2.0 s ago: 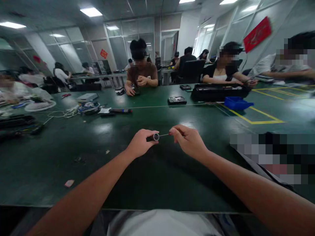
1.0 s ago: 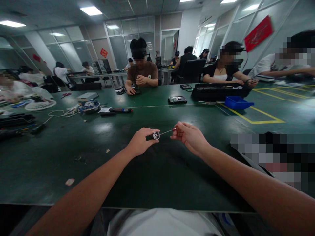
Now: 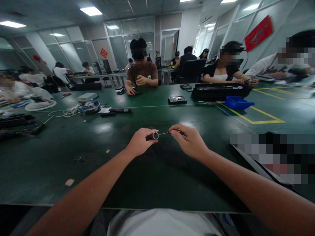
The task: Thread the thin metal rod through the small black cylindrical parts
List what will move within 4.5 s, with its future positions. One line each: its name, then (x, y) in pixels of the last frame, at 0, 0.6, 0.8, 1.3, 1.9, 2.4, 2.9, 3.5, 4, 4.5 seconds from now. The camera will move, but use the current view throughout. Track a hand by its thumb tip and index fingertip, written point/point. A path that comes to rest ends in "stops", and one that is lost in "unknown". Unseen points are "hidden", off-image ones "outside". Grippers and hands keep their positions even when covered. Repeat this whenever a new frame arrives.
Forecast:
small black cylinder with silver rim: (153, 136) (153, 136) (153, 136) (153, 136) (153, 135) (154, 136) (154, 135) (154, 136) (150, 131) (148, 125)
thin metal rod with red handle (screwdriver): (169, 132) (170, 135) (170, 134) (170, 135) (173, 130) (172, 131) (170, 131) (172, 131) (173, 130) (175, 128)
left hand: (157, 141)/(159, 132) (157, 141)/(159, 132) (157, 141)/(159, 132) (156, 140)/(158, 132) (157, 140)/(159, 131) (156, 140)/(159, 130) (157, 141)/(159, 131) (157, 141)/(158, 132) (155, 136)/(154, 127) (156, 125)/(154, 126)
right hand: (172, 131)/(169, 133) (172, 129)/(169, 134) (171, 133)/(167, 127) (171, 133)/(169, 127) (178, 121)/(177, 126) (176, 126)/(174, 128) (174, 128)/(172, 129) (175, 127)/(174, 129) (176, 127)/(175, 128) (179, 125)/(177, 126)

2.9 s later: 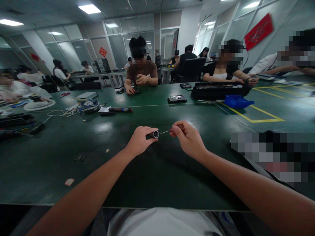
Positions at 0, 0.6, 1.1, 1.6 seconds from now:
small black cylinder with silver rim: (154, 134) (153, 136) (150, 131) (148, 124)
left hand: (157, 140)/(159, 130) (157, 140)/(158, 131) (155, 135)/(154, 126) (156, 125)/(153, 125)

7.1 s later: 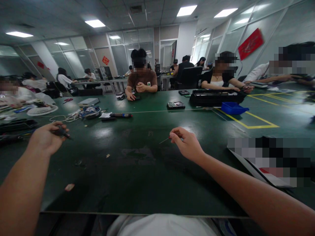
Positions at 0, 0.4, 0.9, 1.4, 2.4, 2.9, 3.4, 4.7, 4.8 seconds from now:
small black cylinder with silver rim: hidden (124, 121) (152, 137) (153, 139) stops
thin metal rod with red handle (screwdriver): (170, 138) (171, 131) (172, 137) (168, 135) stops

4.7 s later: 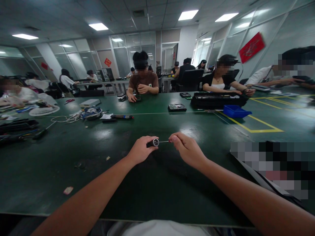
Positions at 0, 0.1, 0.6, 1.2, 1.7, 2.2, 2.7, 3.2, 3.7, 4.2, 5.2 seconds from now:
thin metal rod with red handle (screwdriver): (169, 141) (170, 140) (175, 136) (171, 138) (170, 140) (171, 141) (170, 140) (170, 141) (171, 138) stops
right hand: (173, 138)/(170, 140) (174, 137)/(170, 137) (180, 128)/(178, 133) (175, 133)/(173, 134) (173, 138)/(171, 138) (174, 138)/(169, 134) (173, 139)/(168, 134) (173, 139)/(170, 132) (175, 134)/(174, 134) (177, 130)/(176, 134) (177, 133)/(176, 134)

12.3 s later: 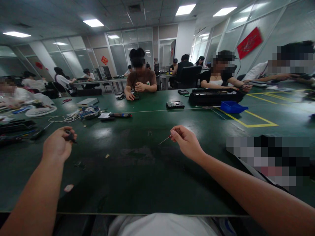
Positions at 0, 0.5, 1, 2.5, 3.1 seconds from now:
small black cylinder with silver rim: (70, 136) (129, 129) (151, 140) (154, 140) (153, 139)
left hand: (71, 136)/(70, 129) (131, 131)/(135, 125) (151, 145)/(155, 138) (158, 145)/(160, 137) (157, 143)/(158, 135)

